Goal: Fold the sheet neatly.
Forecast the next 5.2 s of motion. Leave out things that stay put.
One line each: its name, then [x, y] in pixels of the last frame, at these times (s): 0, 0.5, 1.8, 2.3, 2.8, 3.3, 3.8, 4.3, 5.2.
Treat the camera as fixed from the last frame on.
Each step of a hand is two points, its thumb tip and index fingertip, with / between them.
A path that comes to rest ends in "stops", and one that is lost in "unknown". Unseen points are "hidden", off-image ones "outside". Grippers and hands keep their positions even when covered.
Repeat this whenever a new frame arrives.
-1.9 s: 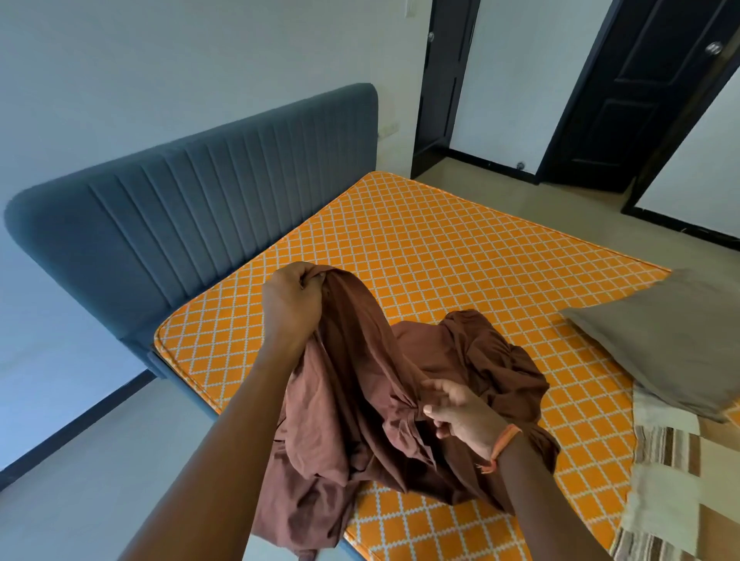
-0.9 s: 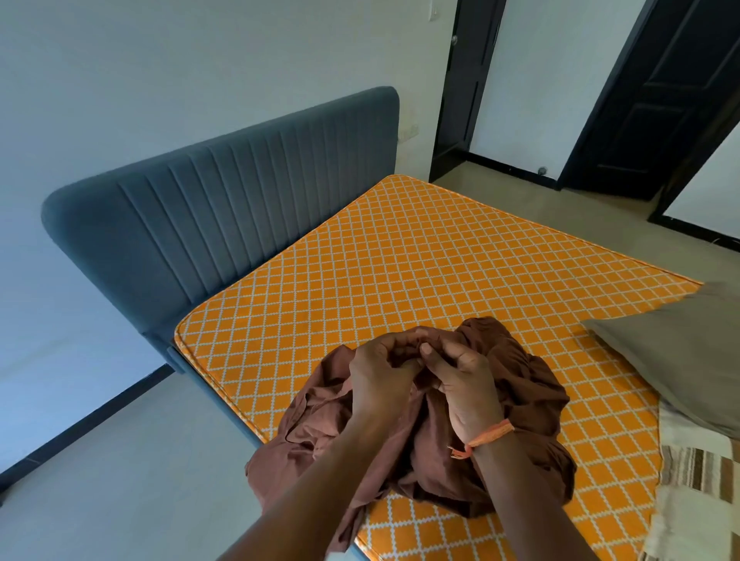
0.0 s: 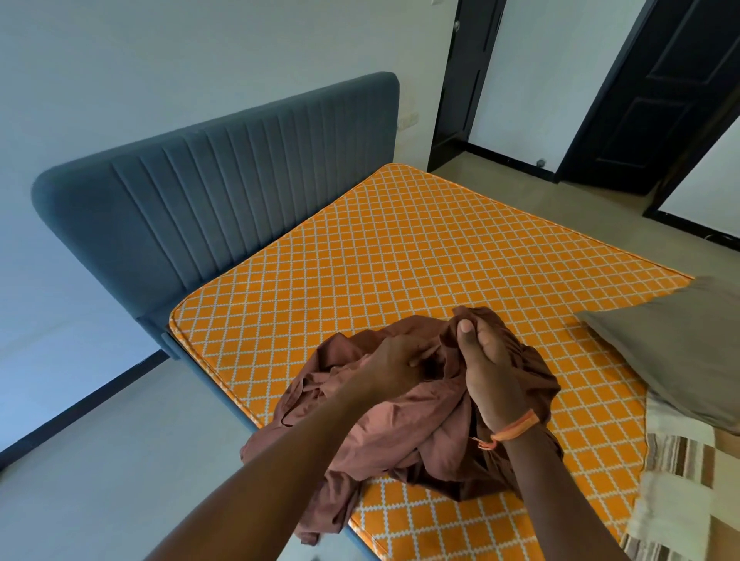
brown bed sheet: [410, 416] [425, 409] [409, 397] [411, 407] [428, 401] [430, 400] [424, 396] [425, 407] [432, 414]
left hand: [433, 364]/[431, 362] [446, 333]/[438, 371] [356, 351]/[382, 356] [445, 370]/[451, 322] [484, 379]/[495, 361] [488, 395]/[489, 395] [487, 389]/[478, 365] [471, 395]/[471, 388] [477, 347]/[502, 337]
right hand: [461, 324]/[447, 314] [477, 325]/[475, 353] [366, 418]/[362, 368] [489, 320]/[494, 356] [564, 330]/[572, 372] [567, 324]/[569, 369] [562, 309]/[523, 337] [556, 317]/[523, 315] [532, 331]/[502, 325]

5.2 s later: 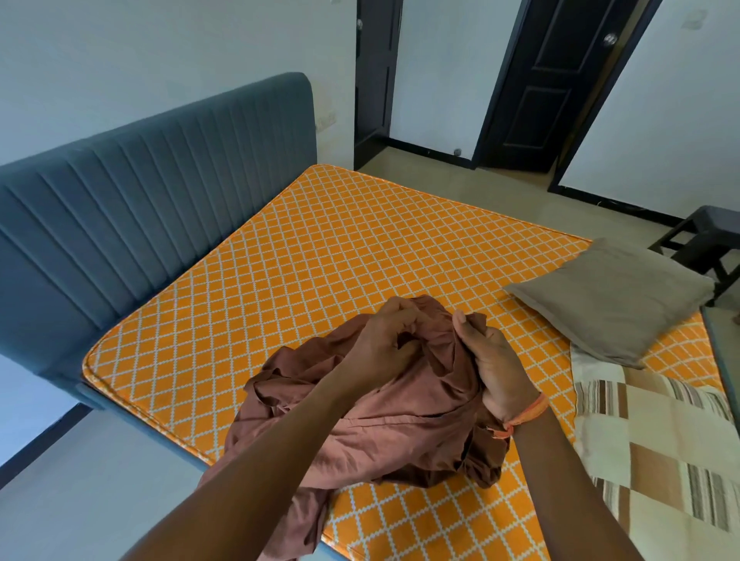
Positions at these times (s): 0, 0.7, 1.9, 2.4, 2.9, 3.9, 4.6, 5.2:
brown bed sheet: [376, 416] [381, 423] [395, 428] [383, 436] [426, 416] [411, 410] [398, 430] [390, 425]
left hand: [411, 340]/[432, 326] [428, 383]/[427, 391] [451, 345]/[443, 353] [460, 362]/[448, 352] [391, 350]/[394, 354] [375, 341]/[373, 348] [424, 305]/[432, 315] [382, 380]/[391, 351]
right hand: [455, 318]/[430, 315] [519, 311]/[487, 327] [543, 319]/[522, 316] [462, 319]/[491, 352] [652, 297]/[656, 346] [523, 298]/[558, 304] [425, 349]/[435, 314] [464, 310]/[503, 310]

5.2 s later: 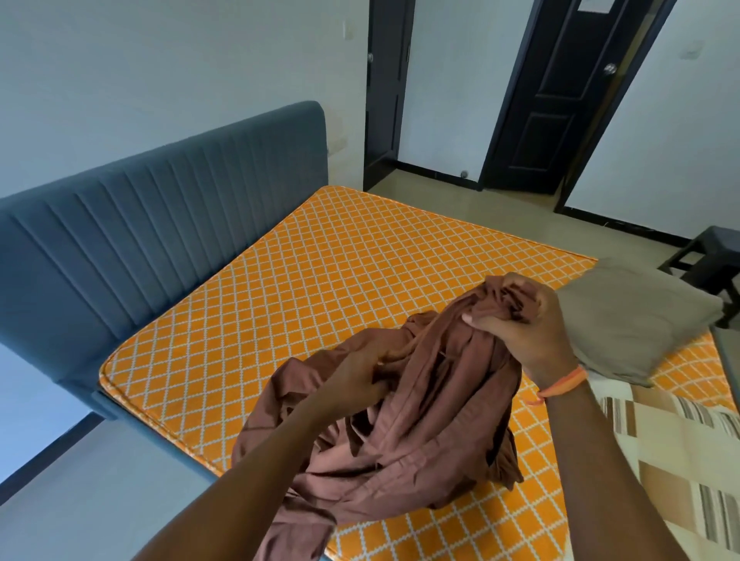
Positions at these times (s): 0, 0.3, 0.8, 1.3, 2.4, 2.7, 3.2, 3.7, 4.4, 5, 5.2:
brown bed sheet: [393, 422] [393, 419] [395, 413] [377, 417] [393, 405] [371, 408] [370, 408] [374, 416] [412, 405] [422, 405] [427, 401]
left hand: [387, 382]/[395, 355] [357, 386]/[354, 392] [339, 390]/[334, 390] [293, 355]/[290, 352] [373, 342]/[367, 345] [416, 344]/[411, 348] [408, 349]/[419, 347] [409, 350]/[420, 340] [370, 390]/[363, 381] [340, 340]/[340, 345] [340, 320]/[345, 322]
right hand: [462, 312]/[498, 314] [489, 300]/[512, 296] [501, 297]/[521, 290] [494, 311]/[513, 308] [474, 314]/[481, 310] [423, 347]/[418, 330] [431, 341]/[428, 325] [416, 343]/[413, 325] [554, 319]/[539, 300] [539, 346]/[540, 341] [538, 338]/[550, 340]

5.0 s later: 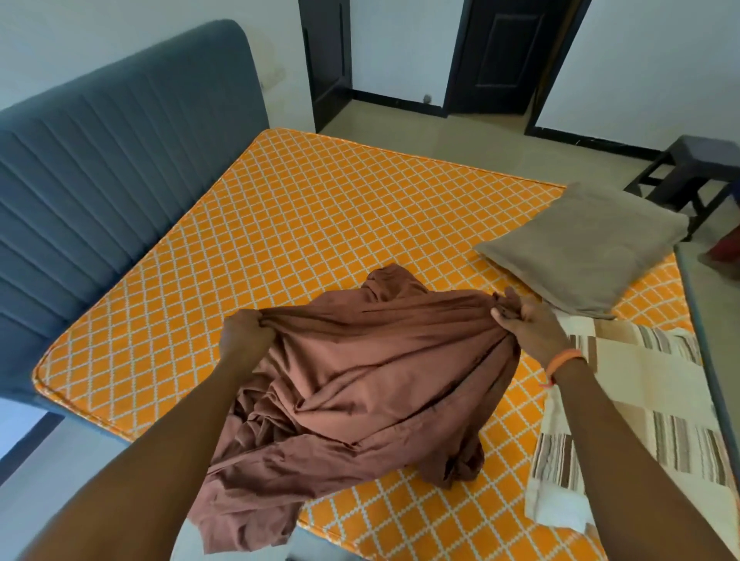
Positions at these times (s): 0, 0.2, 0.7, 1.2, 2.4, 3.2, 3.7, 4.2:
brown bed sheet: [364, 393] [368, 389] [365, 313] hidden hidden hidden hidden hidden
left hand: [266, 331]/[267, 336] [259, 310]/[264, 313] [127, 118]/[148, 105] unknown
right hand: [491, 311]/[493, 304] [491, 300]/[505, 300] [557, 80]/[552, 82] unknown

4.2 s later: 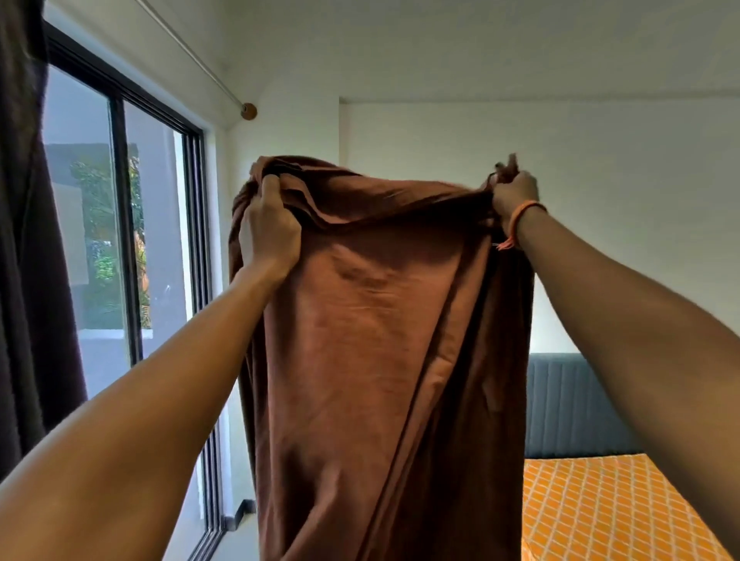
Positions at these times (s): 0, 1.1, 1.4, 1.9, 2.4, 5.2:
brown bed sheet: [382, 359] [419, 328] [461, 292] [554, 252] [643, 213] outside
left hand: [271, 208]/[274, 186] [305, 181]/[307, 179] [342, 153]/[345, 145] [428, 110]/[429, 104] [533, 105]/[529, 99] outside
right hand: [493, 175]/[499, 180] [549, 123]/[553, 118] [600, 88]/[612, 86] [722, 10]/outside outside outside

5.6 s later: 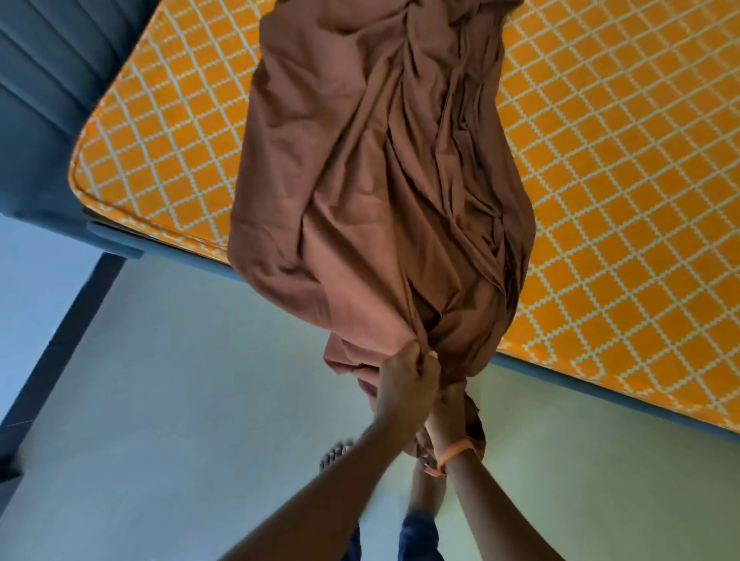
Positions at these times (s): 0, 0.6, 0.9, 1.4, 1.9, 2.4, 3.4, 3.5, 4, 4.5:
brown bed sheet: [387, 174] [387, 224] [387, 246] [380, 242] [371, 218] [339, 110] [386, 96] [387, 109] [377, 132] [348, 88]
left hand: [427, 355]/[424, 374] [355, 375]/[349, 362] [327, 319]/[313, 307] [335, 341]/[337, 323] [283, 363]/[292, 370] [211, 344]/[224, 298] [317, 225]/[266, 203] [305, 258]/[241, 229] [291, 255]/[282, 261] [225, 276]/[234, 286]

